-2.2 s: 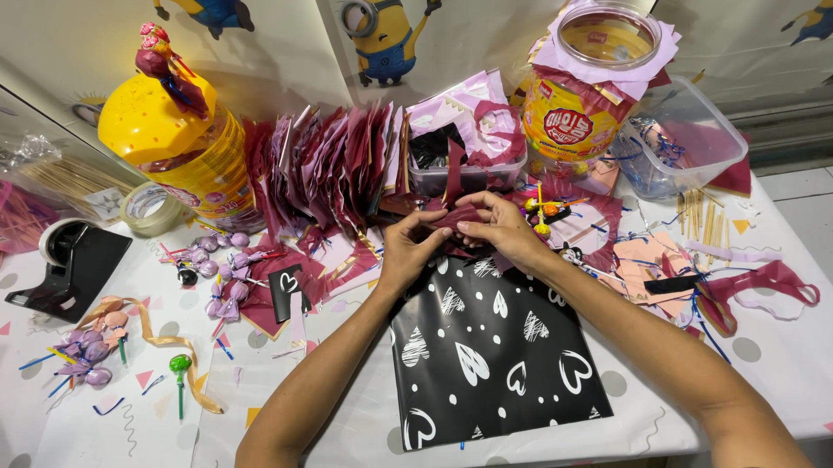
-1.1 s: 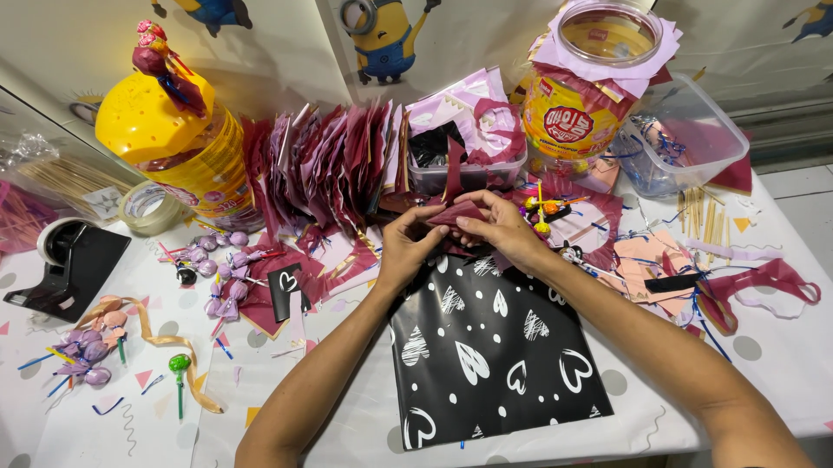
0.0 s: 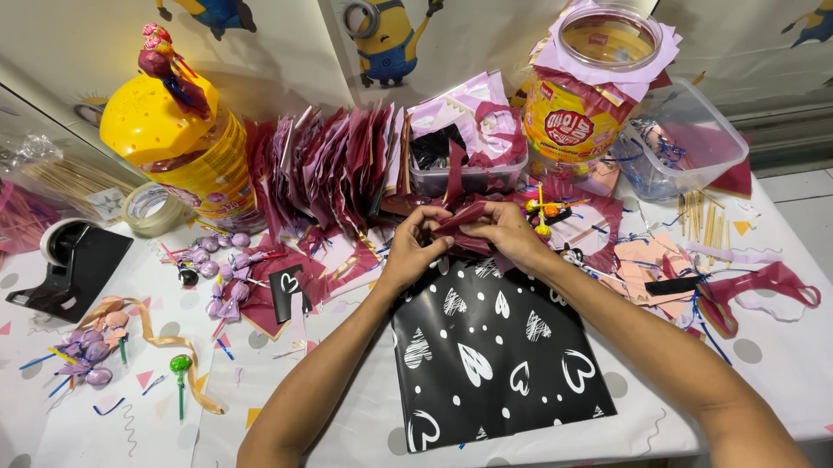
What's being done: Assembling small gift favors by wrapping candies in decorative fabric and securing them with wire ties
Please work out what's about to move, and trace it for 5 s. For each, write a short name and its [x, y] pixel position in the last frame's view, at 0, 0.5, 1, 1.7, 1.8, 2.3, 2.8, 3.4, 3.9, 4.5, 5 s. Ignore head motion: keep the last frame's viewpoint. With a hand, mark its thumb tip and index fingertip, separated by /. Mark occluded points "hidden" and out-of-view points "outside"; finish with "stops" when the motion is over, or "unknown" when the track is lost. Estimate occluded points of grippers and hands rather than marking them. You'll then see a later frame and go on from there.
maroon fabric wrapper: [462, 222] [468, 224] [471, 231] [460, 217] [460, 217] [457, 218] [456, 219] [459, 219] [468, 228] [478, 230] [471, 233]
right hand: [459, 228]/[453, 212] [453, 234]/[454, 220] [461, 224]/[459, 220] [455, 230]/[451, 203] [456, 233]/[452, 205] [457, 238]/[454, 211] [461, 239]/[458, 212] [456, 227]/[459, 222] [462, 230]/[458, 219] [474, 224]/[469, 222] [467, 222]/[467, 218]

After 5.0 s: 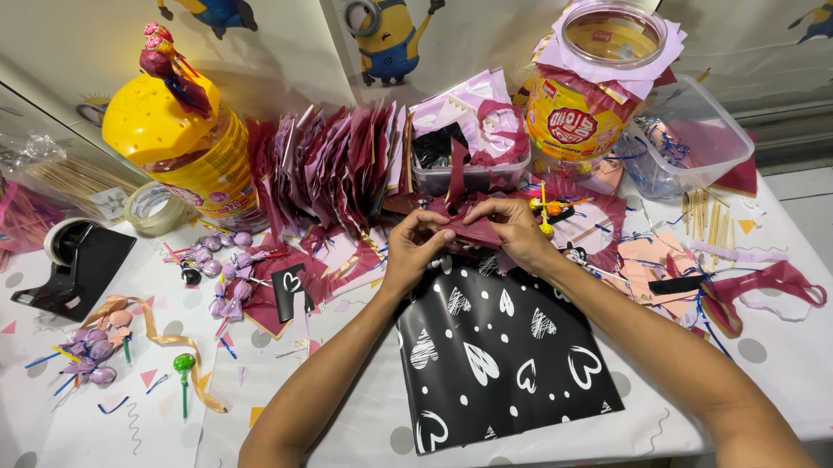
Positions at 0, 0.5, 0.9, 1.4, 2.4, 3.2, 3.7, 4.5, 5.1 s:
left hand: [459, 233]/[451, 217] [457, 235]/[454, 226] [460, 238]/[458, 232] [459, 234]/[459, 231] [455, 236]/[443, 216] [458, 235]/[457, 227] [464, 238]/[464, 233] [457, 237]/[459, 233] [454, 229]/[449, 216]
right hand: [469, 221]/[469, 217] [472, 217]/[468, 199] [473, 219]/[468, 198] [475, 218]/[467, 195] [462, 235]/[456, 198] [463, 239]/[454, 203] [456, 236]/[458, 227] [465, 238]/[458, 225] [472, 224]/[467, 212]

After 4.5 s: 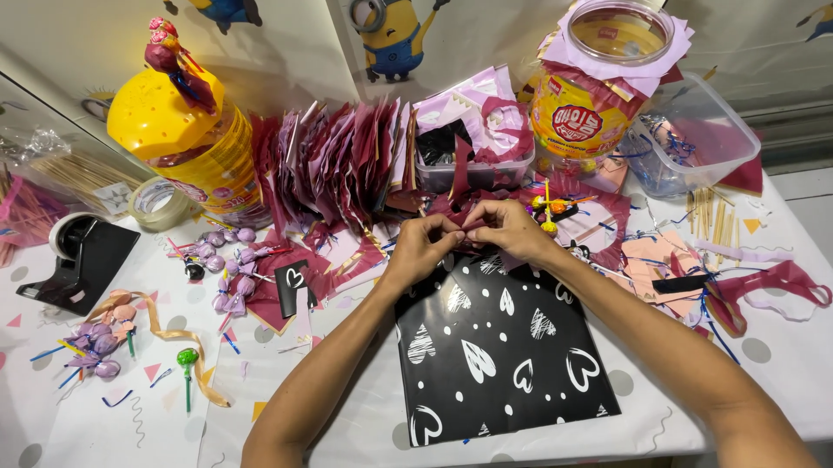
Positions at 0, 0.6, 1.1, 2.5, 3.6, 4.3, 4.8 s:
left hand: [461, 235]/[463, 231] [458, 227]/[453, 213] [457, 225]/[451, 218] [452, 222]/[449, 208] [456, 225]/[451, 215] [448, 220]/[446, 217] [445, 219]/[447, 212]

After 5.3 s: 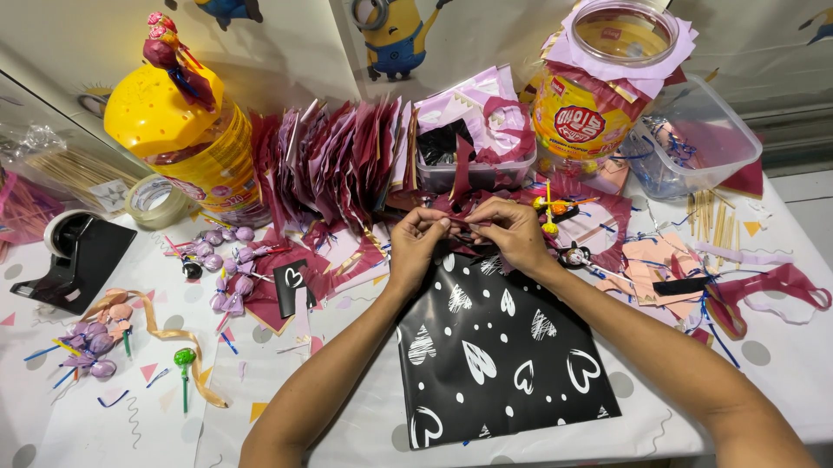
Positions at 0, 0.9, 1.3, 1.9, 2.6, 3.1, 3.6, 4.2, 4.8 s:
maroon fabric wrapper: [461, 222] [472, 232] [472, 235] [470, 240] [475, 233] [469, 240] [464, 228] [463, 226] [468, 231]
left hand: [447, 220]/[446, 215] [460, 232]/[463, 233] [460, 240]/[464, 243] [462, 242]/[466, 247] [463, 240]/[465, 241] [464, 238]/[465, 241] [460, 229]/[459, 225] [463, 224]/[460, 227] [473, 229]/[466, 229]
right hand: [470, 224]/[469, 219] [472, 232]/[467, 218] [472, 236]/[469, 230] [473, 240]/[472, 239] [491, 234]/[470, 216] [469, 237]/[466, 232] [474, 223]/[471, 223] [470, 224]/[468, 228] [467, 231]/[464, 235]

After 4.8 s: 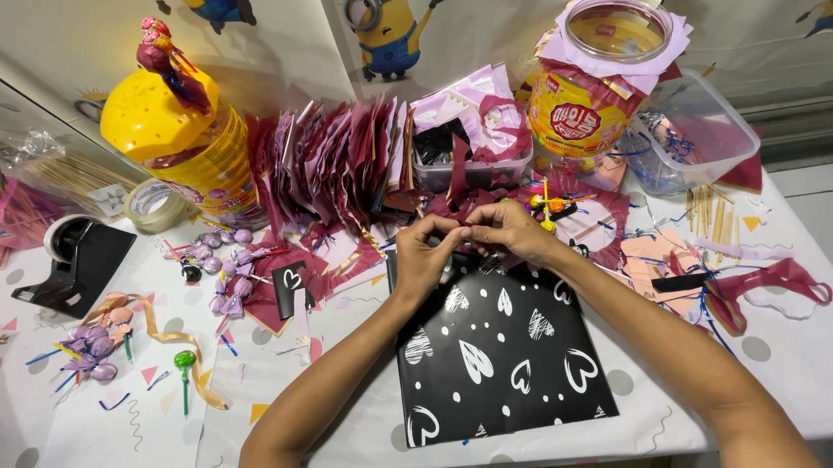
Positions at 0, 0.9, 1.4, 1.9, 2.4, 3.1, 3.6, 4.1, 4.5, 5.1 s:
maroon fabric wrapper: [466, 230] [458, 223] [459, 223] [458, 222] [468, 218] [449, 220] [451, 221] [448, 218] [448, 220] [458, 224]
left hand: [470, 228]/[464, 228] [452, 218]/[457, 219] [456, 221]/[455, 221] [450, 218]/[455, 221] [463, 264]/[464, 247] [432, 212]/[435, 205] [430, 209]/[437, 204] [426, 208]/[433, 197] [423, 207]/[429, 196] [450, 222]/[448, 204]
right hand: [464, 230]/[462, 234] [467, 223]/[460, 220] [469, 227]/[462, 223] [466, 227]/[460, 222] [478, 209]/[475, 210] [469, 225]/[467, 224] stops

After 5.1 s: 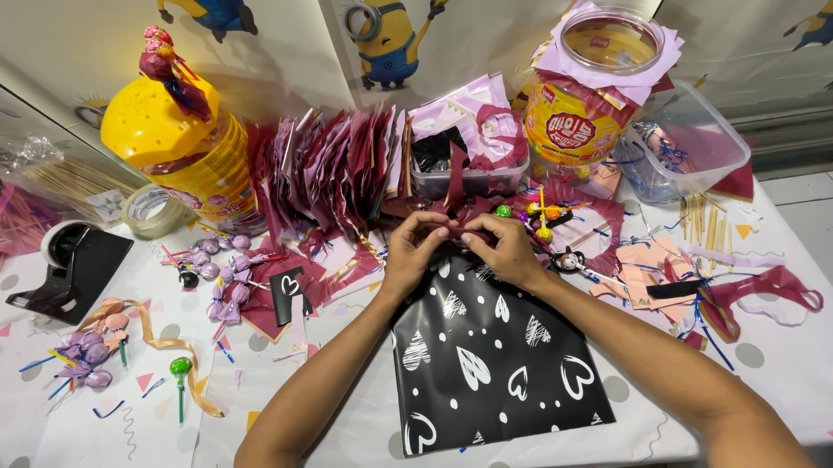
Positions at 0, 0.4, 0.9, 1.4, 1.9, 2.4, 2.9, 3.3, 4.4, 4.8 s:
left hand: [447, 229]/[444, 211] [452, 231]/[450, 222] [455, 233]/[454, 224] [457, 236]/[447, 229] [451, 233]/[442, 226] [450, 233]/[441, 226] [454, 235]/[446, 228] [460, 237]/[455, 231] stops

